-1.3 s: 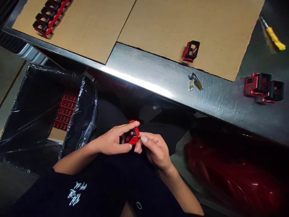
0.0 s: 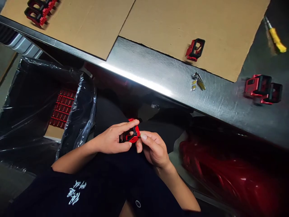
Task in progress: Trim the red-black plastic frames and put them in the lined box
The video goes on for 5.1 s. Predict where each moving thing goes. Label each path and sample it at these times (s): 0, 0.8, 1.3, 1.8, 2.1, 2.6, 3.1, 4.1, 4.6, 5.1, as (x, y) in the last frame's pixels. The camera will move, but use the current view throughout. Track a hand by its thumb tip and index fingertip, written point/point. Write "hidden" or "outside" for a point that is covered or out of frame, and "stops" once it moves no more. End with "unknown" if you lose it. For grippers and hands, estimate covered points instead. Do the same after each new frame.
red-black plastic frame: (132, 133) (134, 129) (131, 129) (132, 130) (134, 132) (137, 131) (135, 138) (135, 128) (131, 128) (134, 135)
metal nail clipper: (198, 81) (198, 81) (198, 81) (198, 81) (198, 81) (198, 81) (198, 81) (198, 81) (198, 81) (205, 92)
left hand: (128, 142)/(140, 121) (126, 138)/(136, 115) (135, 143)/(135, 113) (132, 140)/(136, 118) (134, 141)/(135, 120) (135, 140)/(131, 135) (137, 151)/(129, 122) (134, 144)/(136, 121) (131, 145)/(131, 118) (133, 151)/(135, 122)
right hand: (141, 133)/(137, 149) (132, 139)/(129, 141) (131, 140)/(126, 141) (135, 137)/(127, 139) (137, 137)/(135, 129) (135, 140)/(136, 130) (139, 137)/(133, 132) (137, 135)/(133, 133) (173, 109)/(179, 100) (199, 97)/(202, 93)

